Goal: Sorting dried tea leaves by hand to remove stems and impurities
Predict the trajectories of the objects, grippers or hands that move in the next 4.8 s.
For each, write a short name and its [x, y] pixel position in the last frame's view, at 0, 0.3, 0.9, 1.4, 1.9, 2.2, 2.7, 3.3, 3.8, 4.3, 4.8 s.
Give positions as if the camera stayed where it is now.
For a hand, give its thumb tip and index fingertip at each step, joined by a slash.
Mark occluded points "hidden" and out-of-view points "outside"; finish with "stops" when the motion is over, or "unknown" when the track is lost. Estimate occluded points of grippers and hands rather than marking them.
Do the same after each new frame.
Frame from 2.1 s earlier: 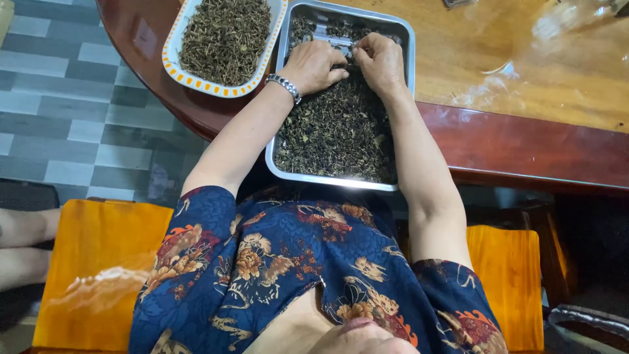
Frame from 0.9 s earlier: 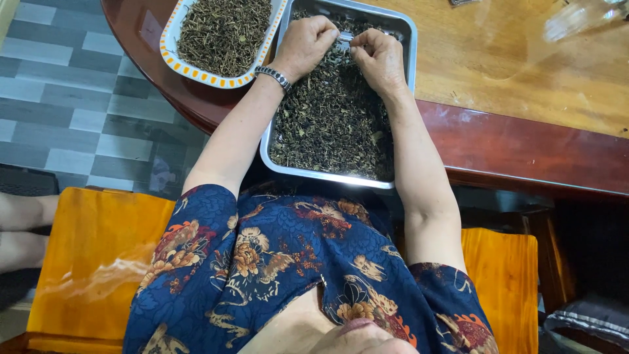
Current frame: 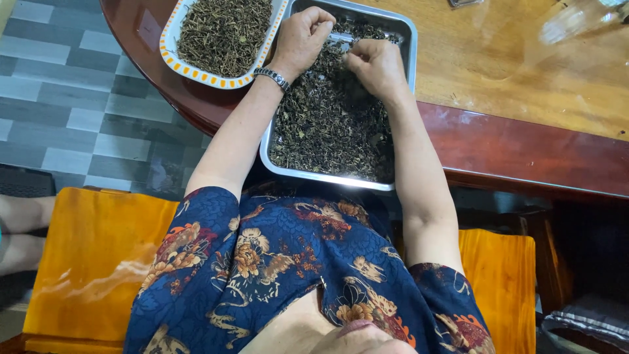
left hand: [331, 22]/[335, 25] [332, 24]/[337, 27] [332, 25]/[337, 29] [343, 30]/[342, 36] [356, 60]/[352, 49] [353, 58]/[352, 57] [336, 21]/[332, 27] [332, 31]/[331, 34] [325, 31]/[338, 30] [320, 29]/[335, 30] [339, 43]/[341, 47]
right hand: [344, 56]/[349, 65] [338, 78]/[338, 78] [316, 88]/[327, 85] [352, 48]/[354, 56] [358, 45]/[362, 51] [359, 52]/[362, 55] [341, 74]/[334, 70] [369, 45]/[369, 45] [339, 61]/[335, 63] [337, 74]/[337, 75] [363, 43]/[361, 49]

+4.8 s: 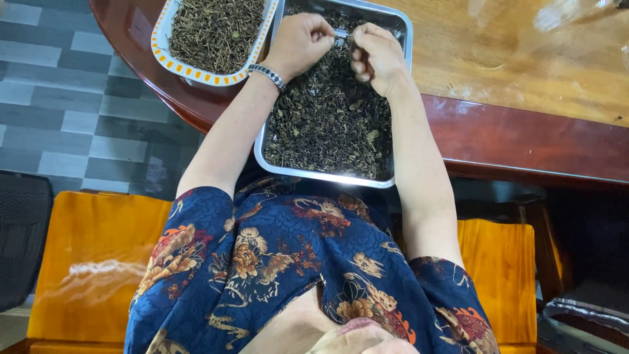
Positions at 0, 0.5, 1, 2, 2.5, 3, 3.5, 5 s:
left hand: [331, 37]/[334, 40] [331, 52]/[331, 53] [330, 52]/[327, 53] [353, 44]/[352, 40] [344, 34]/[334, 38] [330, 17]/[321, 30] [332, 37]/[323, 34] [349, 68]/[350, 58]
right hand: [355, 36]/[354, 42] [362, 39]/[356, 31] [350, 51]/[345, 49] [347, 43]/[355, 47] [368, 81]/[368, 77] [363, 54]/[362, 57] [370, 42]/[380, 42] [362, 35]/[369, 28]

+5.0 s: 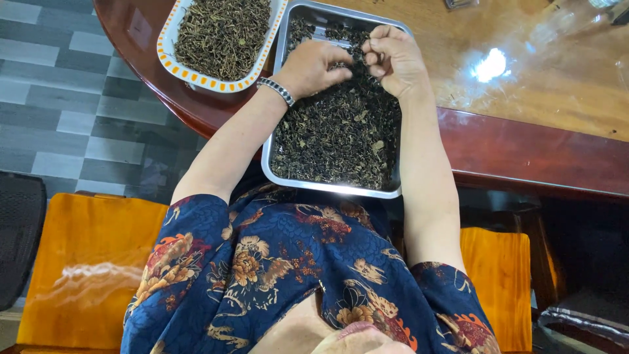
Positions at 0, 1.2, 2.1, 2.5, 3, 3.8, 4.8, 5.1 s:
left hand: [353, 76]/[354, 66] [328, 38]/[332, 40] [328, 42]/[330, 37] [318, 63]/[332, 75] [321, 33]/[329, 33] [329, 70]/[322, 76] [326, 25]/[314, 48] [334, 34]/[320, 48]
right hand: [368, 44]/[375, 38] [340, 70]/[333, 65] [352, 48]/[353, 52] [354, 51]/[353, 61] [326, 65]/[325, 66] [352, 51]/[355, 59] [356, 43]/[351, 60] [344, 73]/[347, 69]

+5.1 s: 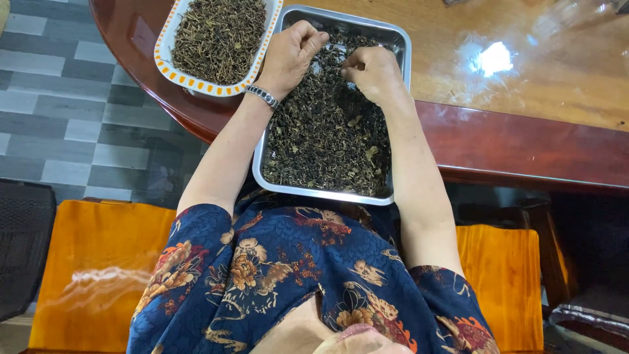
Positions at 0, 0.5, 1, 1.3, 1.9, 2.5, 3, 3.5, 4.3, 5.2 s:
steel tray of dried tea leaves: [332, 107] [332, 107] [332, 107] [332, 107] [332, 107] [332, 107] [332, 107] [339, 104] [341, 106] [343, 95]
left hand: [327, 35]/[314, 49] [331, 40]/[319, 51] [321, 23]/[312, 48] [316, 9]/[319, 30] [333, 38]/[337, 47] outside [309, 49]/[308, 46] [354, 69]/[335, 68] [351, 50]/[345, 57] [340, 68]/[338, 72]
right hand: [340, 73]/[342, 69] [342, 81]/[340, 75] [340, 55]/[342, 57] [365, 19]/[363, 32] [306, 74]/[300, 62] [398, 58]/[378, 51] [360, 176]/[369, 145] [338, 204]/[353, 156] [334, 205]/[346, 160] [377, 72]/[374, 74]

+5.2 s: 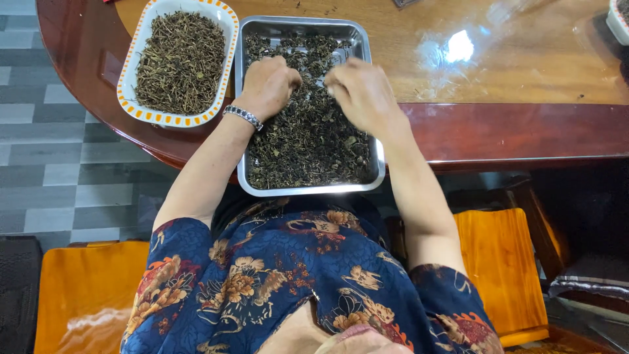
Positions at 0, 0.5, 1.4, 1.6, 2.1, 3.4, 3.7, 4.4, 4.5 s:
left hand: [300, 83]/[299, 86] [295, 79]/[296, 76] [286, 61]/[291, 56] [288, 62]/[291, 57] [293, 71]/[295, 67] [293, 68]/[297, 64] [296, 71]/[300, 67] [283, 59]/[294, 56] [283, 59]/[293, 56]
right hand: [331, 84]/[329, 87] [297, 99]/[303, 87] [307, 87]/[308, 84] [304, 94]/[306, 85] [310, 79]/[308, 82] [326, 87]/[308, 88] [316, 74]/[312, 81] [306, 71]/[311, 70] [306, 70]/[311, 72]

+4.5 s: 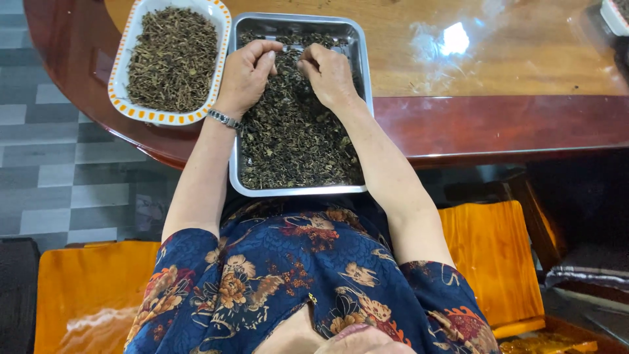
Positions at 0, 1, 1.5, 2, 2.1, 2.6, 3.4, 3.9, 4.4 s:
left hand: [273, 53]/[284, 50] [283, 60]/[289, 53] [268, 57]/[280, 50] [265, 51]/[270, 33] [264, 50]/[270, 33] [267, 54]/[274, 42] [286, 95]/[282, 93] [285, 76]/[280, 80] [296, 74]/[293, 69]
right hand: [297, 64]/[302, 66] [286, 96]/[290, 75] [305, 55]/[301, 58] [273, 83]/[268, 52] [262, 96]/[258, 62] [310, 41]/[322, 66] [294, 103]/[295, 99] [307, 59]/[299, 68] [293, 68]/[295, 82]

